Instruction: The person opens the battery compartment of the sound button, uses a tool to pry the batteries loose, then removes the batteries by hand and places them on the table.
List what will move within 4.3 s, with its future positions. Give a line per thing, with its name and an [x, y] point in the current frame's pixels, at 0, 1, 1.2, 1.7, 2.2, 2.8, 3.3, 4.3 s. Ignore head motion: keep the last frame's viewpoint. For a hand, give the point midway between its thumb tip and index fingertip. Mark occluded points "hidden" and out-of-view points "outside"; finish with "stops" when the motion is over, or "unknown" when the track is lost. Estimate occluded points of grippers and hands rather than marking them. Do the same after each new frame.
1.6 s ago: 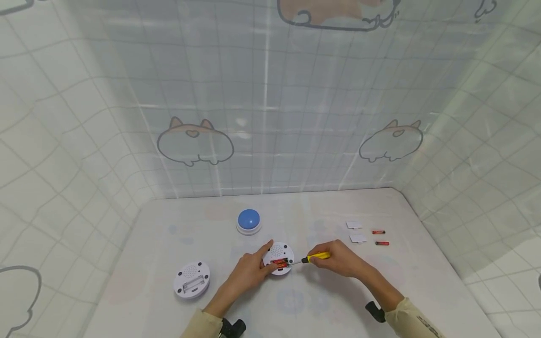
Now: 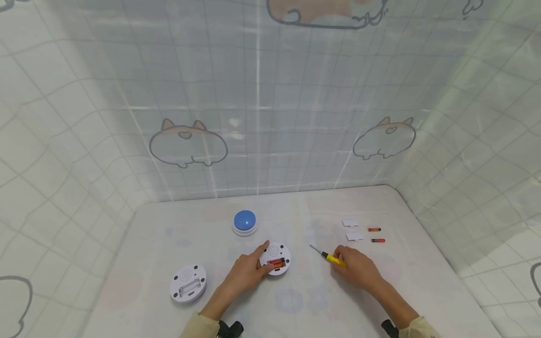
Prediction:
red battery: [276, 260] [276, 260] [276, 260] [276, 260] [277, 261] [280, 260] [311, 253] [378, 251]
right hand: [328, 266] [319, 261] [304, 257] [276, 262] [276, 264] [280, 262] [310, 256] [379, 255]

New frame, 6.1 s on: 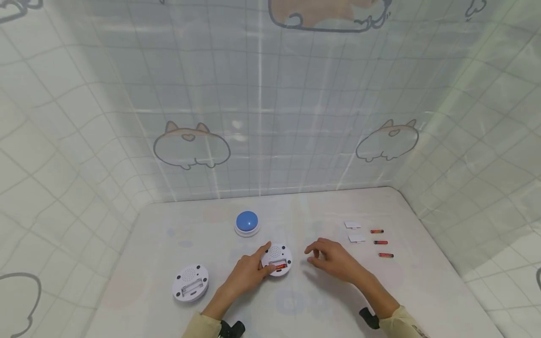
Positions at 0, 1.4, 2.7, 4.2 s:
white round sound button: [277, 259] [277, 261] [263, 260] [225, 252]
red battery: [281, 267] [280, 267] [361, 262] [389, 273]
left hand: [266, 257] [267, 258] [248, 256] [208, 251]
right hand: [301, 260] [279, 270] [361, 266] [389, 276]

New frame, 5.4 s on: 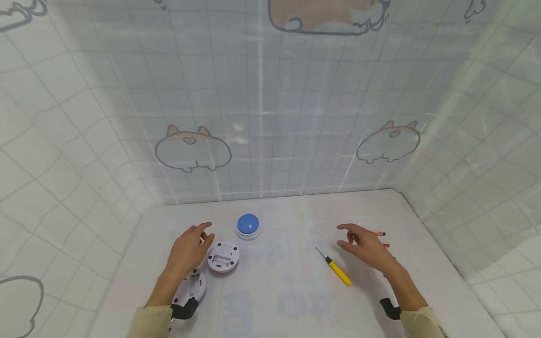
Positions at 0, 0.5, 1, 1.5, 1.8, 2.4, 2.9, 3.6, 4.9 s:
blue-topped sound button: [248, 225] [248, 225] [248, 225] [248, 225] [248, 225] [247, 226] [253, 225] [265, 228] [279, 234]
left hand: [203, 232] [221, 229] [228, 229] [231, 228] [231, 229] [233, 229] [238, 228] [249, 230] [261, 229]
right hand: [331, 239] [270, 228] [252, 229] [248, 229] [248, 229] [247, 230] [252, 228] [265, 230] [275, 228]

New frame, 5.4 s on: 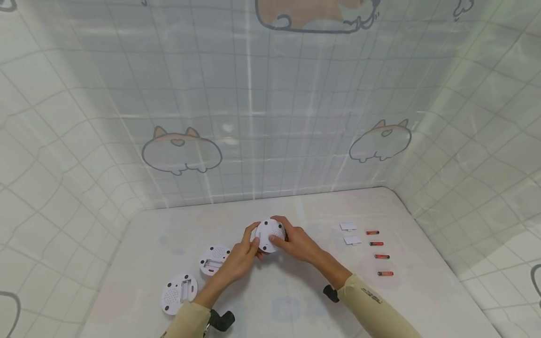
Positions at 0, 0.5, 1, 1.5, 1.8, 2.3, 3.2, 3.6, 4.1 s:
blue-topped sound button: [270, 236] [269, 241] [269, 241] [267, 240] [267, 246] [269, 252] stops
left hand: [252, 232] [250, 241] [252, 238] [251, 242] [251, 250] [253, 259] [260, 255] stops
right hand: [263, 231] [263, 233] [265, 233] [261, 242] [261, 247] [265, 254] [267, 256] stops

